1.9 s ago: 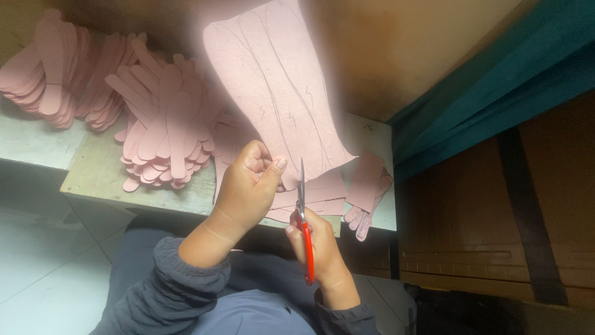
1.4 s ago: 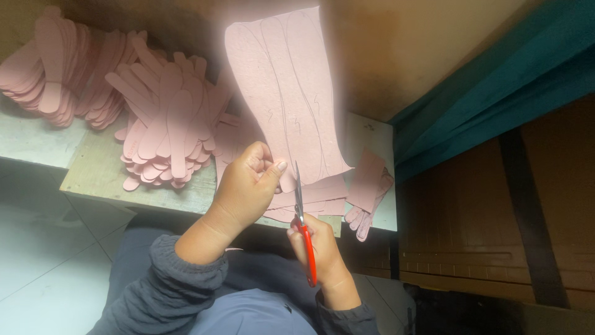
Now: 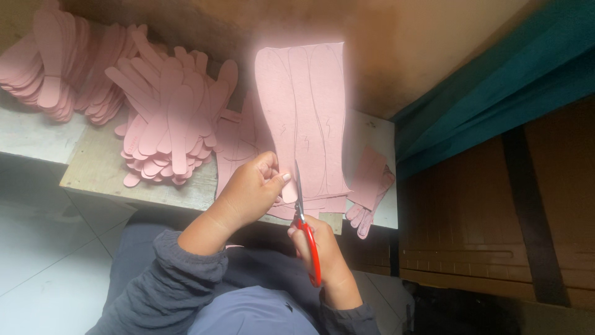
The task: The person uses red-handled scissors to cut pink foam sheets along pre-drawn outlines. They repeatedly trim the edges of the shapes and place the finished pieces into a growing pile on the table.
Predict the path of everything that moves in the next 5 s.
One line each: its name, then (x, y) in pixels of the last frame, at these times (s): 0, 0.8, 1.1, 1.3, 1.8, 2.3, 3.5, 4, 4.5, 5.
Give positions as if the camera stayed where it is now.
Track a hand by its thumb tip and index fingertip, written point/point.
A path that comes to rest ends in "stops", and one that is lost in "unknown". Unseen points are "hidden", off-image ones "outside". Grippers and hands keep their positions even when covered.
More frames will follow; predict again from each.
red-handled scissors: (301, 218) (289, 226) (286, 230) (284, 229) (278, 228) (279, 225) (296, 231) (296, 231) (293, 232) (311, 235)
pink foam sheet with drawn outlines: (309, 123) (289, 129) (289, 137) (283, 139) (300, 151) (300, 149) (299, 137) (297, 137) (299, 139) (314, 147)
left hand: (289, 176)/(282, 178) (255, 135)/(251, 153) (257, 139)/(255, 154) (254, 137)/(251, 153) (270, 152)/(259, 158) (266, 157)/(263, 165) (271, 161)/(267, 168) (269, 161)/(264, 168) (272, 161)/(270, 169) (288, 172)/(285, 185)
right hand: (292, 230)/(292, 239) (283, 239)/(285, 247) (280, 246)/(279, 251) (279, 249)/(273, 257) (272, 243)/(263, 249) (270, 243)/(262, 242) (282, 238)/(286, 252) (283, 239)/(287, 252) (282, 239)/(282, 249) (293, 234)/(288, 241)

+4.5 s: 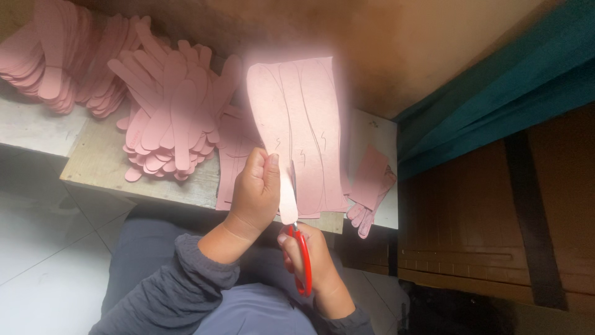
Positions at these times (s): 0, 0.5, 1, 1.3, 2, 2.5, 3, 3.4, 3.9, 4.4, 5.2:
red-handled scissors: (295, 230) (313, 234) (309, 232) (306, 234) (296, 230) (290, 239) (291, 239) (285, 241) (281, 231) (285, 230) (288, 225)
pink foam sheet with drawn outlines: (303, 138) (318, 145) (314, 143) (305, 144) (282, 144) (292, 159) (291, 159) (259, 142) (285, 160) (295, 160) (288, 152)
paddle-shaped pink foam piece: hidden hidden hidden hidden (257, 162) (265, 173) (266, 173) (234, 152) (259, 169) (265, 173) (261, 165)
left hand: (276, 159)/(274, 167) (292, 170)/(288, 183) (287, 170)/(285, 182) (274, 160)/(275, 169) (252, 148)/(248, 145) (266, 164)/(254, 157) (260, 154)/(254, 160) (231, 136)/(221, 146) (260, 154)/(247, 162) (267, 157)/(255, 163) (254, 152)/(249, 165)
right hand: (283, 237)/(283, 247) (294, 232)/(289, 239) (292, 230)/(293, 246) (289, 235)/(292, 250) (283, 245)/(272, 242) (306, 234)/(265, 259) (278, 248)/(275, 259) (288, 256)/(277, 266) (291, 232)/(268, 254) (292, 234)/(274, 255) (281, 246)/(278, 249)

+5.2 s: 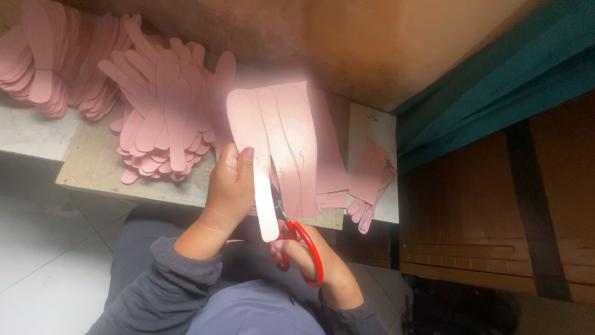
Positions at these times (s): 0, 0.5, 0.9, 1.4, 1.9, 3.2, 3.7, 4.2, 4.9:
red-handled scissors: (287, 223) (302, 233) (308, 241) (311, 255) (307, 251) (292, 231) (301, 230) (299, 228) (307, 229)
pink foam sheet with drawn outlines: (285, 149) (294, 144) (302, 148) (299, 149) (296, 149) (295, 164) (312, 173) (309, 172) (328, 179)
paddle-shaped pink foam piece: (258, 163) (268, 172) (276, 176) (274, 176) (273, 173) (270, 195) (284, 211) (282, 210) (289, 221)
left hand: (250, 150)/(247, 163) (263, 161)/(260, 172) (270, 167)/(265, 172) (267, 166)/(264, 172) (263, 161)/(261, 170) (255, 154)/(246, 162) (274, 169)/(263, 173) (271, 167)/(263, 166) (290, 177)/(278, 176)
right hand: (281, 244)/(278, 247) (284, 232)/(272, 219) (288, 230)/(280, 235) (285, 234)/(285, 243) (283, 233)/(282, 241) (280, 243)/(278, 240) (283, 238)/(282, 230) (282, 238)/(281, 234) (290, 229)/(287, 230)

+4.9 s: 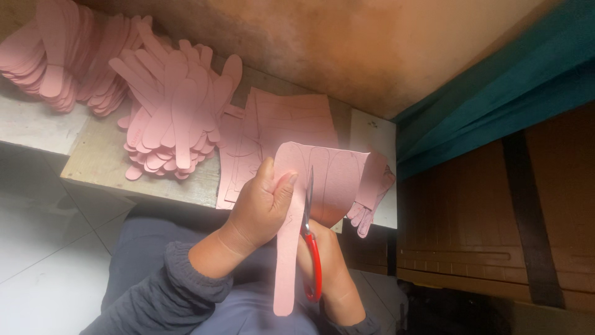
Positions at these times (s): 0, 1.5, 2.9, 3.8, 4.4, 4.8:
red-handled scissors: (307, 231) (312, 228) (314, 198) (324, 192) stops
pink foam sheet with drawn outlines: (330, 181) (333, 185) (335, 167) (343, 172) stops
paddle-shaped pink foam piece: (290, 221) (292, 229) (289, 205) (287, 209) (281, 215) (268, 212)
left hand: (293, 178)/(280, 177) (296, 184)/(291, 173) (299, 146)/(297, 149) (310, 151)/(313, 151) (311, 156)/(316, 154) (310, 157)/(316, 158)
right hand: (290, 230)/(287, 231) (298, 228)/(291, 232) (301, 201)/(298, 206) (309, 197)/(309, 207) (311, 198)/(311, 208) (315, 201)/(323, 213)

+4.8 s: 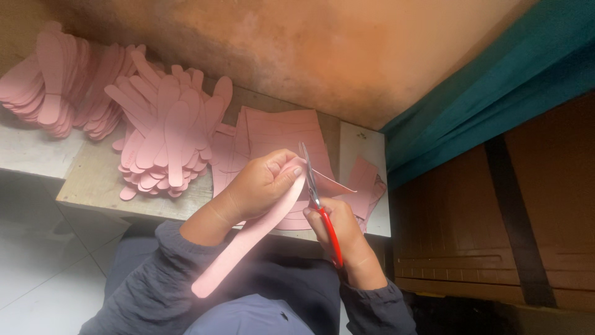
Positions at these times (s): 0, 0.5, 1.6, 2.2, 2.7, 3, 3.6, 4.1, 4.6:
red-handled scissors: (317, 204) (328, 189) (318, 211) (316, 213) (332, 212) (314, 229) (294, 244) stops
pink foam sheet with drawn outlines: (330, 186) (263, 160) stops
paddle-shaped pink foam piece: (260, 225) (281, 199) (289, 182) (293, 210) (280, 187) (265, 181) (269, 189) (265, 186) (264, 187)
left hand: (299, 170)/(305, 170) (284, 146)/(293, 144) (287, 186)/(282, 185) (269, 206)/(283, 203) (285, 202)/(292, 189) (269, 191)/(277, 180) (273, 202)/(271, 192) (271, 199)/(267, 189) (270, 199)/(269, 185)
right hand: (308, 213)/(316, 225) (312, 195)/(308, 202) (286, 221)/(293, 217) (300, 222)/(311, 210) (299, 220)/(310, 220) (301, 251)/(295, 240) (278, 268)/(277, 254) (282, 270)/(286, 260) (287, 263)/(286, 260)

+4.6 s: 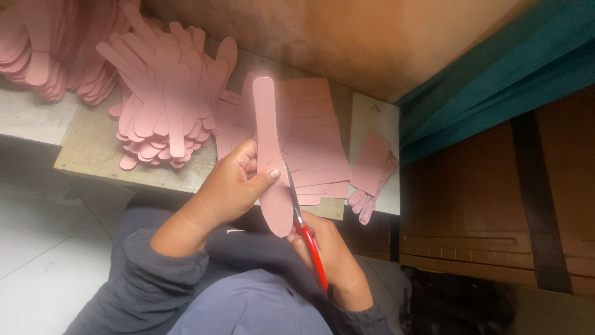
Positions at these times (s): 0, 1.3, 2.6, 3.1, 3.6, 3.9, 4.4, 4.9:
red-handled scissors: (299, 220) (304, 219) (297, 220) (297, 221) (297, 225) (296, 221) (298, 226) (315, 209)
pink foam sheet with drawn outlines: (281, 133) (281, 133) (281, 133) (281, 133) (281, 133) (281, 133) (279, 125) (299, 102)
paddle-shaped pink foam piece: (271, 160) (280, 171) (276, 178) (277, 180) (278, 182) (232, 154) (177, 103) (177, 103)
left hand: (277, 174)/(276, 159) (286, 181)/(280, 177) (282, 186)/(279, 181) (281, 189)/(285, 180) (280, 190)/(285, 179) (237, 151)/(237, 141) (269, 147)/(250, 125) (255, 127)/(252, 122)
right hand: (292, 239)/(292, 235) (298, 238)/(286, 227) (289, 225)/(283, 227) (284, 225)/(279, 221) (283, 222)/(278, 220) (287, 233)/(293, 235) (289, 237)/(294, 241) (300, 215)/(301, 217)

